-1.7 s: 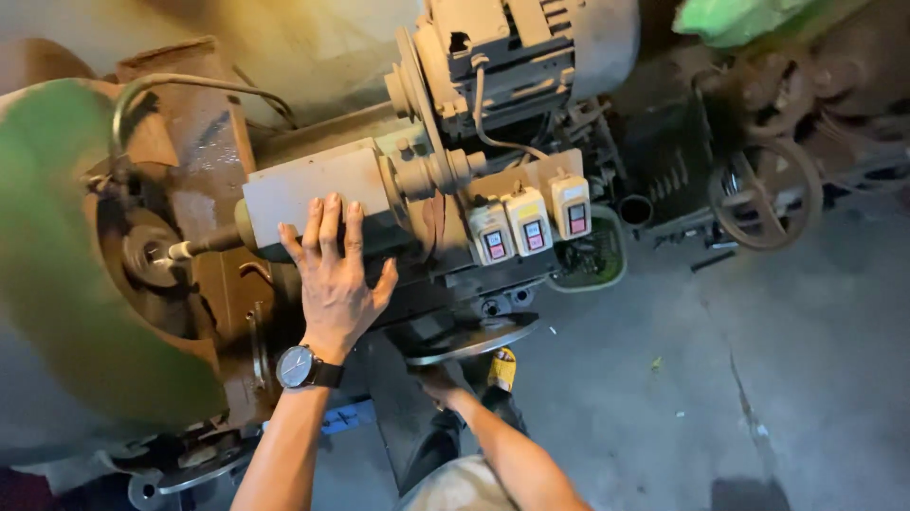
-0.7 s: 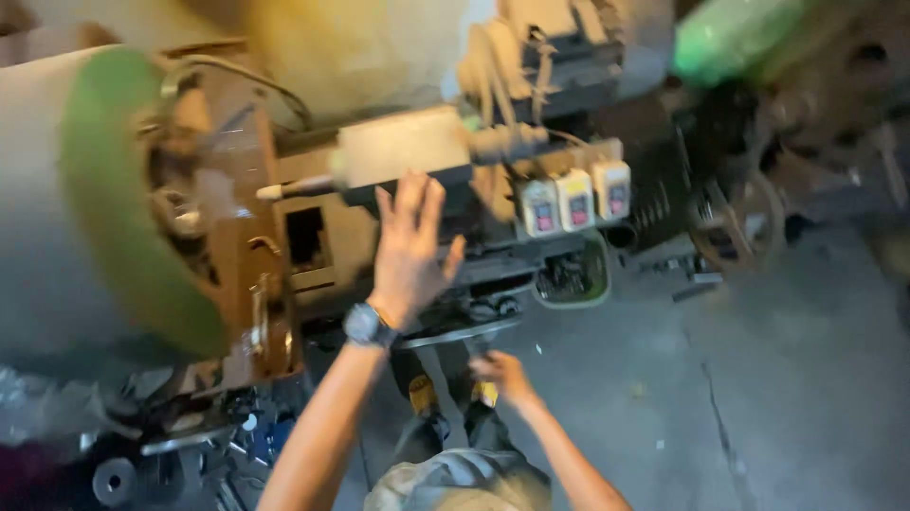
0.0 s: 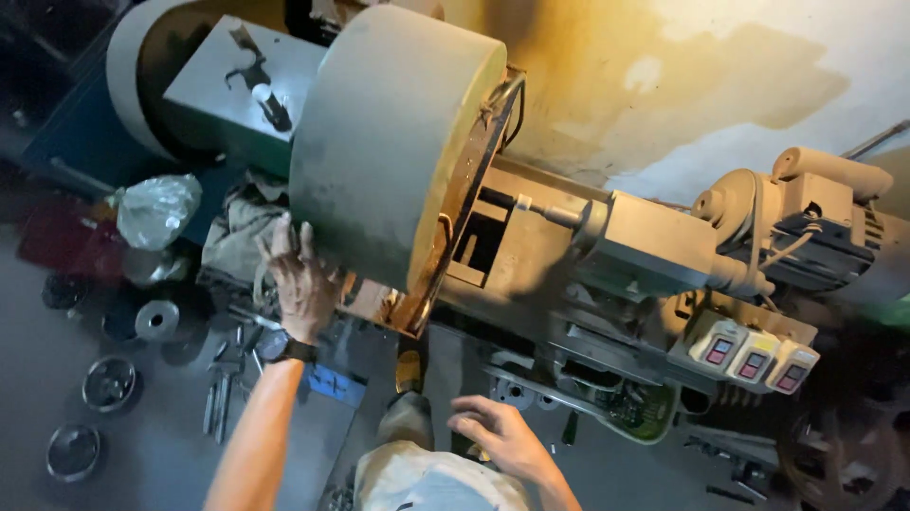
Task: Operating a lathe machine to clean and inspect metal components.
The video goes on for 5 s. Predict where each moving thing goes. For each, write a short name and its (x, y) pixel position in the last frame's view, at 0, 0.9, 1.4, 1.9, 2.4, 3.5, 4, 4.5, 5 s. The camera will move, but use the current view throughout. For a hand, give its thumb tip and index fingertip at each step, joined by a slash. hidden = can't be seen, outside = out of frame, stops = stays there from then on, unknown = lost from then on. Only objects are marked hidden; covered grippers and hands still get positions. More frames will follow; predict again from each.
curved hinged chuck guard: (391, 149) (469, 14) (473, 62) stops
shiny metal cylinder: (270, 106) (270, 106) (270, 106) (274, 109) (430, 253) (457, 186) (456, 184) (453, 188) (459, 193)
left hand: (344, 268)/(304, 229) outside (367, 20)/outside (297, 144)/(281, 115) (406, 273)/(435, 227) (373, 127)/(376, 116) (372, 129)/(376, 119) (369, 132)/(374, 121) (374, 139)/(366, 116)
right hand: (462, 421)/(455, 408) (442, 291)/(444, 272) (450, 267)/(457, 239) (417, 276)/(418, 256) (423, 278)/(434, 254) (438, 209)/(449, 193) (438, 210)/(451, 195) (436, 216)/(447, 199) (469, 167)/(429, 169)

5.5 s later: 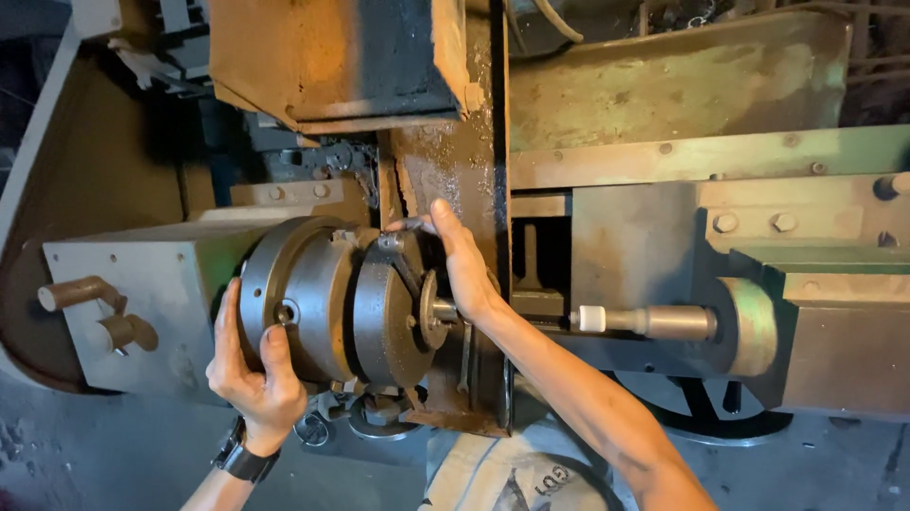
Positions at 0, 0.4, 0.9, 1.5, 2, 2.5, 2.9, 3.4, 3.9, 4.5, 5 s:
round lathe chuck: (336, 305) (334, 305) (337, 306) (326, 317) (328, 370) (296, 409) (297, 418) (315, 390) (343, 276) (344, 262) (350, 267)
long spoon-shaped metal tool: hidden hidden hidden hidden (497, 381) (506, 387) (515, 357) (467, 491) (446, 386) (440, 382) (443, 376)
left hand: (275, 325)/(231, 280) (276, 324)/(236, 275) (276, 320)/(232, 276) (256, 346)/(215, 305) (257, 377)/(198, 341) (258, 387)/(183, 363) (266, 398)/(182, 390) (330, 425)/(239, 461) (486, 271)/(495, 241) (485, 258)/(486, 241) (496, 252)/(491, 242)
right hand: (444, 206)/(390, 235) (435, 204)/(385, 232) (436, 205)/(389, 232) (418, 227)/(397, 231) (484, 381)/(493, 361) (498, 450)/(531, 423) (527, 407)/(539, 396) outside/(464, 499) (451, 419)/(437, 395) (443, 418)/(434, 397) (451, 406)/(440, 394)

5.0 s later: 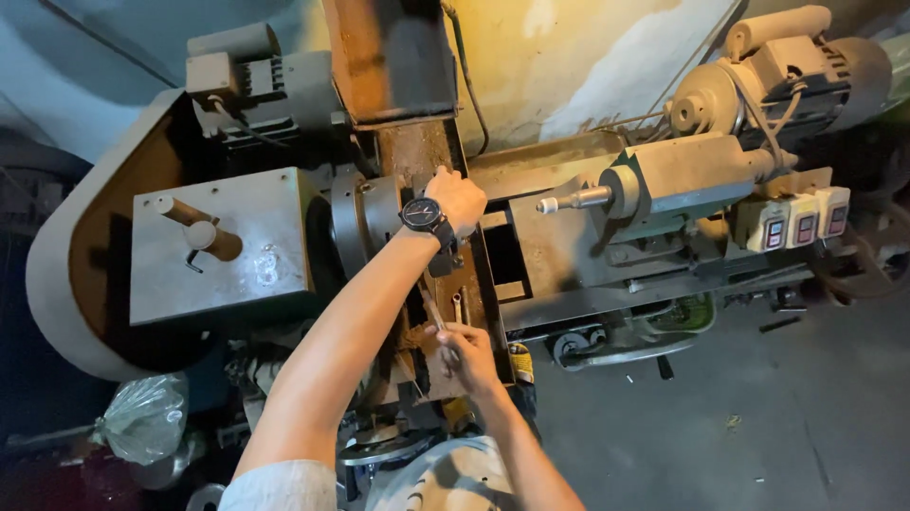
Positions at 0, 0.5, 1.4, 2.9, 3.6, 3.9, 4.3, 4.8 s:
shiny metal cylinder: hidden hidden hidden (446, 169) (419, 177) (423, 300) (409, 347) (352, 302)
small roller bearing: hidden hidden hidden hidden (488, 294) (460, 306) (429, 331) hidden
long spoon-shaped metal tool: (434, 312) (428, 316) (426, 309) hidden hidden hidden (477, 344) (477, 344)
left hand: (465, 211)/(460, 211) (459, 212)/(456, 210) (463, 224)/(454, 214) (448, 165)/(435, 160) (411, 184)/(401, 177) (423, 316)/(403, 293) (407, 356)/(391, 337) (350, 312)/(337, 293)
right hand: (442, 335)/(431, 333) (435, 335)/(424, 337) (427, 333)/(416, 336) (445, 257)/(437, 241) (495, 300)/(490, 286) (472, 316)/(457, 292) (439, 337)/(425, 313) (466, 323)/(450, 313)

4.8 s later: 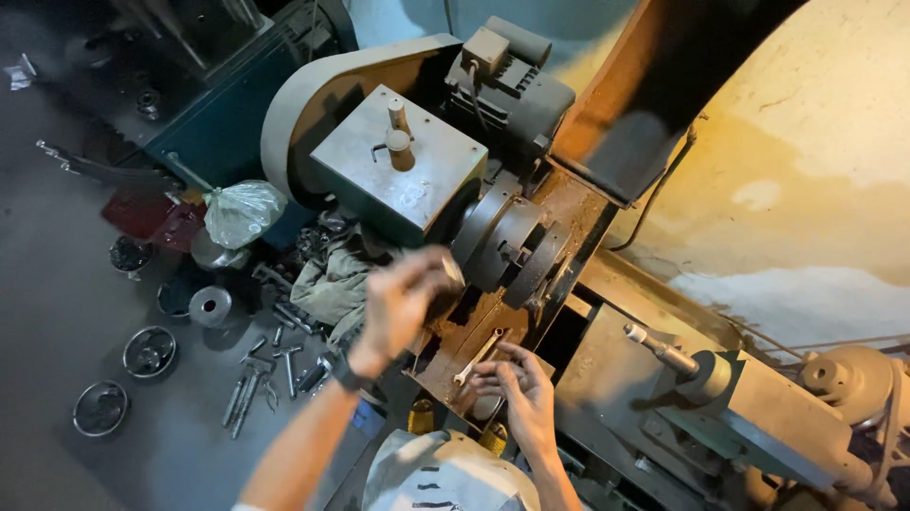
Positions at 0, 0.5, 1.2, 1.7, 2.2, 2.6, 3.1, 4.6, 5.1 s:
shiny metal cylinder: (449, 271) (380, 181) stops
dirty grey rag: (336, 281) (336, 281) (324, 352) (384, 327) (368, 353) (350, 333) (333, 280) hidden hidden
reddish sandpaper strip: hidden hidden hidden hidden hidden hidden hidden (748, 501) (709, 455)
left hand: (441, 276)/(447, 256) (369, 212)/(352, 184) (308, 343)/(297, 298) (399, 372)/(389, 353) (322, 373)/(331, 349) (304, 340)/(283, 300) (332, 271)/(303, 244) outside outside/(621, 503)
right hand: (502, 365)/(497, 347) (477, 397)/(469, 390) (295, 315)/(294, 312) (432, 346)/(434, 329) (364, 367)/(378, 341) (385, 385)/(386, 355) (409, 425)/(414, 408) outside (696, 470)/(698, 466)

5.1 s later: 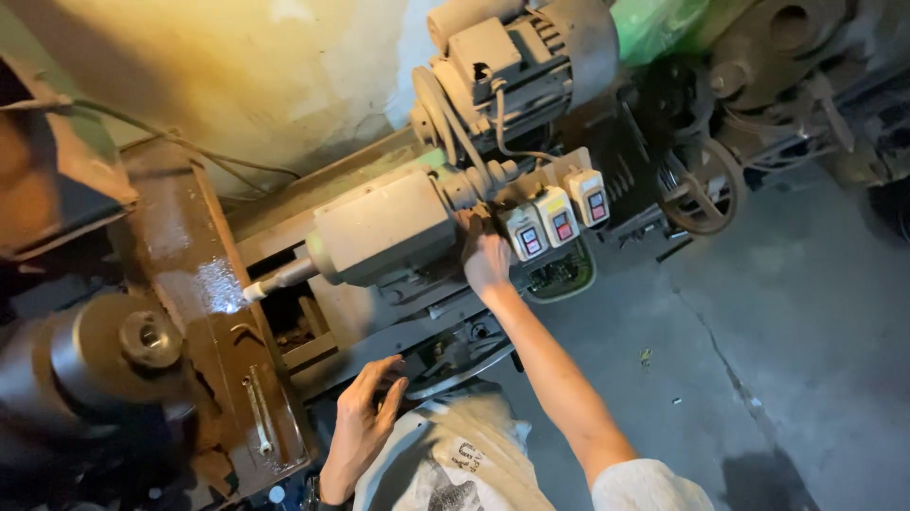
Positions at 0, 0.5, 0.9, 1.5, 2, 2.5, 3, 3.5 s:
reddish sandpaper strip: (469, 223) (486, 222) (489, 232) (445, 370) (348, 405) (317, 421) (304, 391) (269, 378)
left hand: (404, 383)/(399, 360) (381, 391)/(375, 369) (380, 391)/(374, 369) (377, 376)/(387, 367) (325, 391)/(335, 387) (297, 413)/(310, 412) (233, 491)/(252, 479) (242, 491)/(261, 480)
right hand: (476, 240)/(476, 235) (474, 231)/(477, 221) (489, 245)/(495, 235) (453, 358)/(442, 365) (369, 389)/(363, 396) (317, 386)/(311, 390) (297, 370)/(293, 372) (274, 390)/(262, 376)

